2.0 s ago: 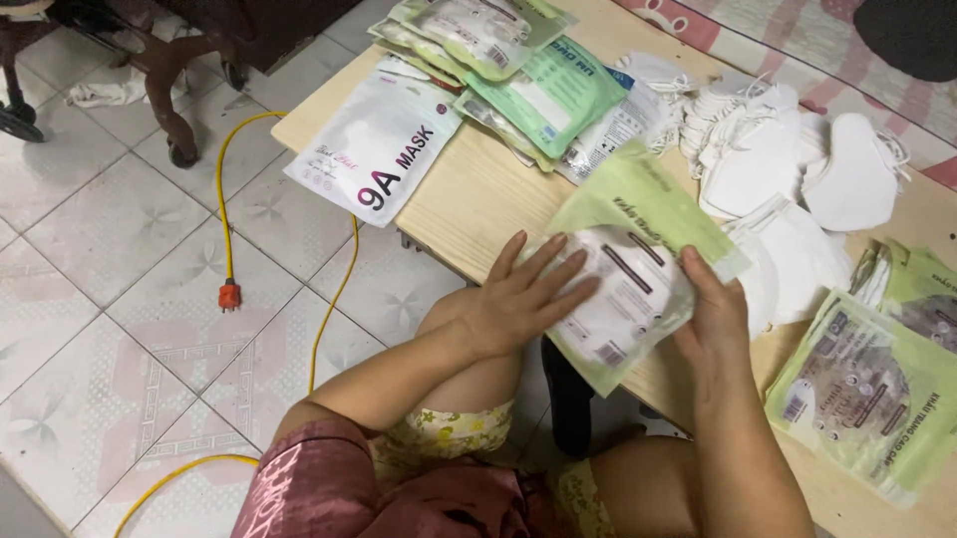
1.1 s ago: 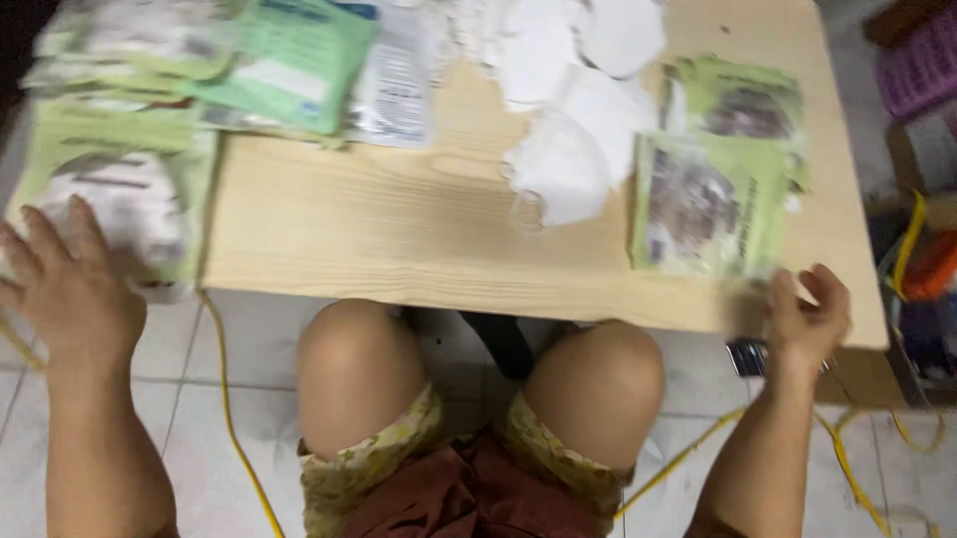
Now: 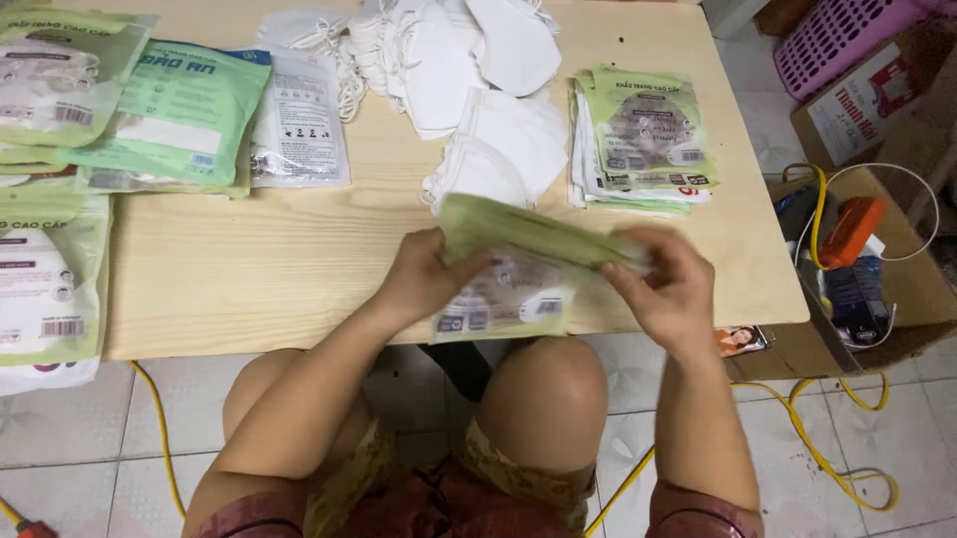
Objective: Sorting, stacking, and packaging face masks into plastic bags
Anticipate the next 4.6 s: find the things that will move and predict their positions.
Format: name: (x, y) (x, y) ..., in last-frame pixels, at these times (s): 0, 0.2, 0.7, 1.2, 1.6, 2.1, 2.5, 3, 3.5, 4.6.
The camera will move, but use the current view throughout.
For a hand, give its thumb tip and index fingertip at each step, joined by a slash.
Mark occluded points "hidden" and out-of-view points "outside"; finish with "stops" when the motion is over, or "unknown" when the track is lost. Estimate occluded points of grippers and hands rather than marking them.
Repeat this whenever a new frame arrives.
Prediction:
empty green mask bag: (523, 269) (509, 223) (656, 138) (639, 137) stops
loose pile of white masks: (501, 146) (501, 146) (501, 146) (482, 169) (471, 195) (457, 220) (472, 166) stops
bunch of white folded masks: hidden hidden hidden hidden hidden hidden hidden (359, 199) (367, 218) (407, 238)
left hand: (483, 262)/(482, 243) (475, 224)/(467, 207) (420, 212)/(412, 184) (347, 185)/(339, 165) (348, 191)/(342, 172) (341, 197)/(335, 180) (355, 206)/(353, 189) (307, 180)/(323, 169) (323, 186)/(341, 185) (365, 201)/(386, 197)
right hand: (604, 262)/(620, 234) (553, 267)/(562, 244) (691, 162)/(704, 150) (499, 145)/(536, 103) (450, 168)/(490, 137) (445, 245)/(463, 222) (449, 240)/(456, 225) (433, 246)/(449, 211) (464, 219)/(468, 201) (420, 216)/(424, 191)

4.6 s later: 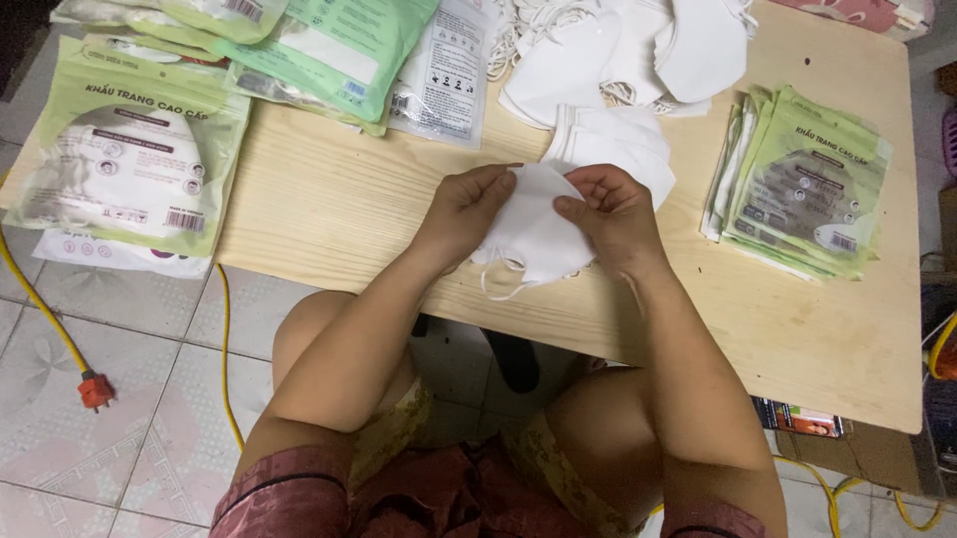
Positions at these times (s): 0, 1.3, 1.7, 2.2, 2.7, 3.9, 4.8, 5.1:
bunch of white folded masks: (535, 224) (533, 225) (512, 198) (502, 188) (479, 154) (529, 212) (534, 233) (541, 241)
left hand: (510, 176)/(530, 176) (524, 198)/(535, 192) (485, 172)/(498, 162) (479, 159)/(494, 148) (464, 146)/(471, 127) (501, 171)/(472, 203) (504, 188)/(515, 182) (518, 196)/(527, 186)
right hand: (553, 204)/(566, 179) (568, 185)/(568, 182) (591, 203)/(604, 182) (584, 203)/(596, 183) (621, 172)/(633, 169) (588, 204)/(592, 201) (543, 203)/(555, 196) (540, 206)/(546, 205)

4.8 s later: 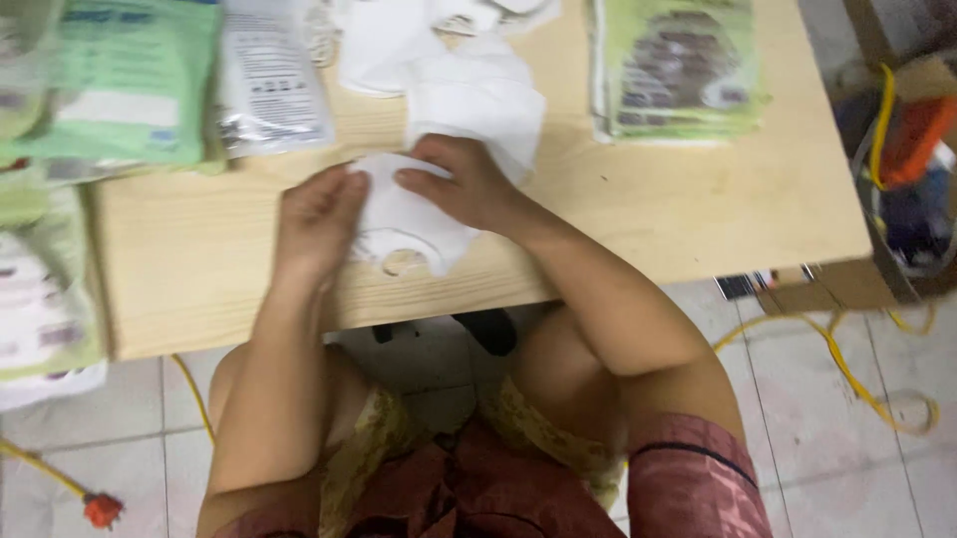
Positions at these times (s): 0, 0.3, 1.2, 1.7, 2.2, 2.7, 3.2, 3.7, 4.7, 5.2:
bunch of white folded masks: (407, 209) (416, 215) (393, 197) (376, 189) (389, 198) (342, 182) (341, 188) (339, 193) (333, 187) (317, 175)
left hand: (356, 177)/(367, 166) (373, 179)/(379, 165) (329, 166)/(332, 142) (325, 180)/(339, 153) (345, 164)/(354, 151) (297, 154)/(307, 151) (297, 156)/(309, 155) (303, 159)/(317, 155) (307, 163)/(315, 159) (291, 161)/(306, 154)
right hand: (399, 177)/(409, 165) (396, 182)/(404, 178) (467, 166)/(465, 130) (485, 99)/(489, 93) (423, 156)/(425, 139) (440, 158)/(460, 128) (466, 155)/(470, 132) (448, 120)/(448, 110) (446, 167)/(445, 144) (457, 164)/(455, 149)

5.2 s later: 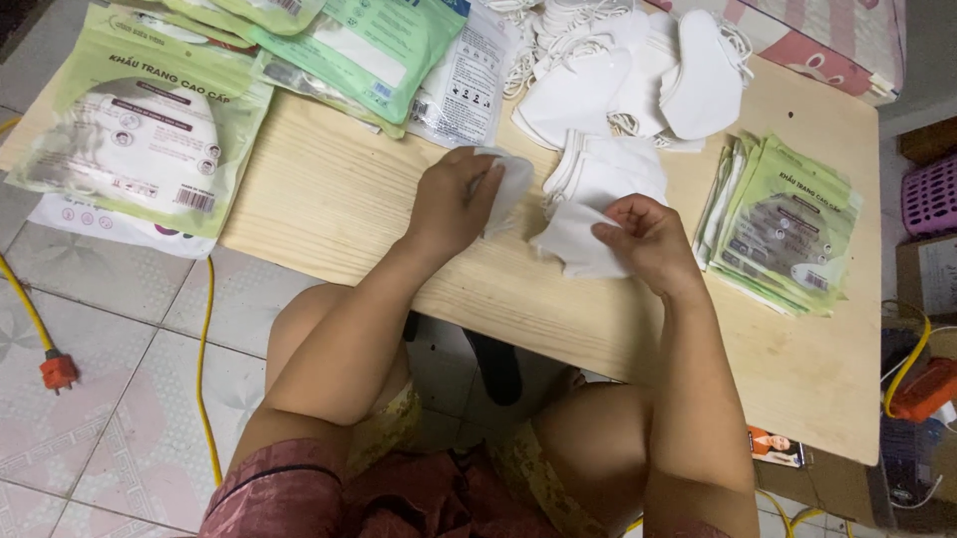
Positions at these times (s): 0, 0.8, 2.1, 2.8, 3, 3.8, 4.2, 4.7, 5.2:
bunch of white folded masks: (505, 187) (523, 228) (516, 225) (529, 232) stops
left hand: (495, 167)/(504, 167) (511, 192)/(516, 198) (509, 189)/(510, 196) (511, 193)/(517, 201) (512, 193)/(516, 201) (526, 196)/(524, 207) (516, 199)/(520, 204) (503, 192)/(511, 190) (509, 211)/(525, 203)
right hand: (597, 230)/(603, 218) (615, 209)/(626, 192) (613, 198)/(620, 187) (596, 209)/(626, 174) (593, 214)/(618, 174) (560, 214)/(563, 209) (617, 201)/(633, 181) (615, 219)/(655, 193) (654, 192)/(667, 190)

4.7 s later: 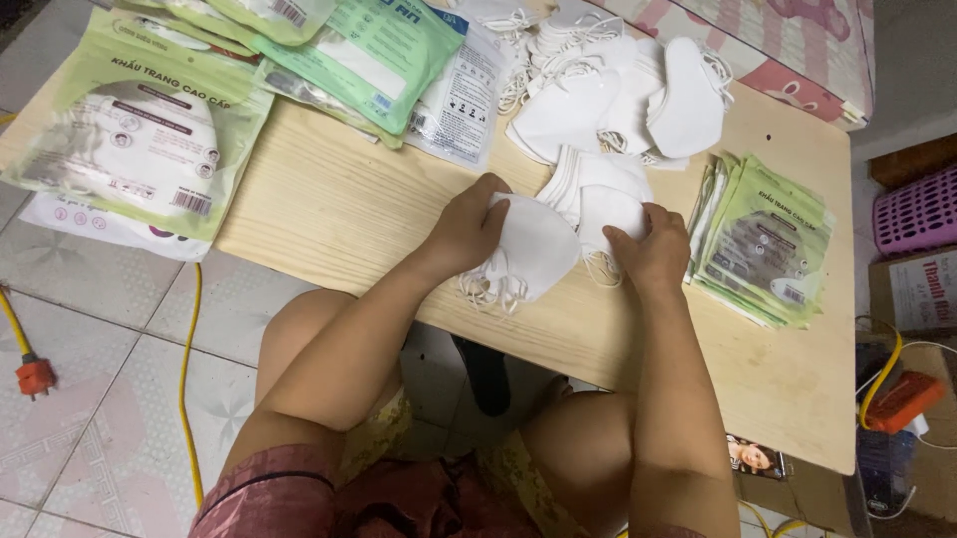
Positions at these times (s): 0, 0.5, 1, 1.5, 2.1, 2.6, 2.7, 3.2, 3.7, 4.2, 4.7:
bunch of white folded masks: (531, 247) (525, 243) (531, 245) (534, 248) (527, 242) (542, 247) (544, 250) (537, 258) (510, 256) (517, 243) (517, 237)
left hand: (501, 203)/(509, 201) (506, 221)/(522, 214) (528, 210)/(525, 217) (517, 214)/(520, 221) (514, 206)/(513, 213) (523, 210)/(529, 217) (530, 214)/(535, 220) (521, 220)/(522, 223) (501, 212)/(497, 204) (501, 206)/(513, 193) (501, 196)/(511, 193)
right hand: (607, 232)/(645, 208) (644, 206)/(657, 205) (550, 231)/(561, 221) (599, 219)/(650, 186) (650, 198)/(653, 196) (572, 224)/(577, 220) (569, 225)/(572, 222) (612, 215)/(628, 203) (600, 217)/(636, 199) (628, 211)/(643, 204) (680, 197)/(682, 194)

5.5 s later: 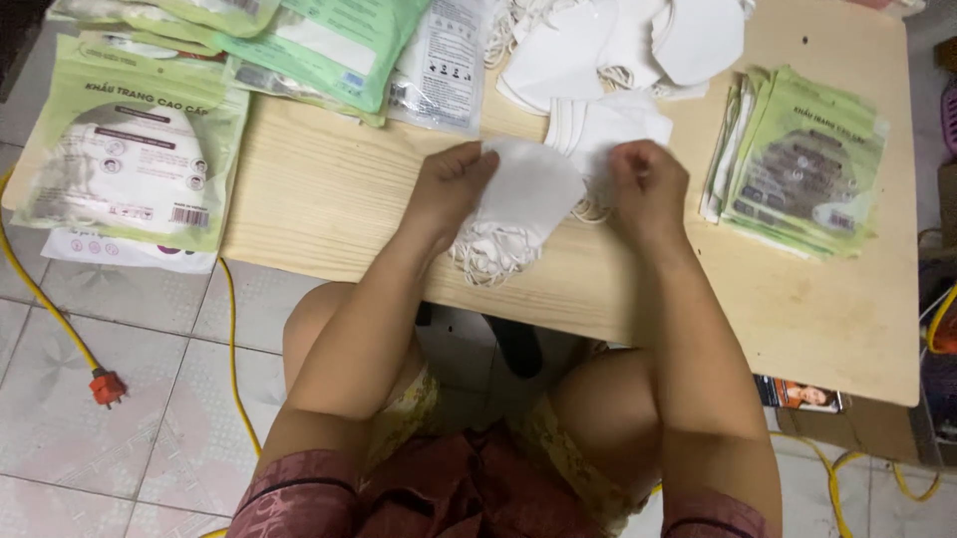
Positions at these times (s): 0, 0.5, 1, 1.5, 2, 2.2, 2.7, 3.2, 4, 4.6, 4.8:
bunch of white folded masks: (523, 197) (516, 197) (516, 203) (520, 209) (526, 205) (527, 208) (526, 204) (536, 212) (531, 208) (513, 211) (536, 204)
left hand: (491, 159)/(502, 151) (485, 155)/(494, 147) (488, 163)/(496, 155) (495, 159)/(501, 164) (499, 160)/(502, 173) (501, 161)/(504, 171) (501, 158)/(503, 171) (503, 162)/(513, 163) stops
right hand: (615, 154)/(615, 152) (617, 165)/(644, 140) (629, 160)/(638, 133) (615, 163)/(645, 126) (614, 166)/(635, 145) (612, 165)/(630, 147) (636, 169)/(656, 136) (561, 201)/(555, 168) (610, 168)/(644, 133) (605, 161)/(610, 158) (569, 177)/(574, 170)

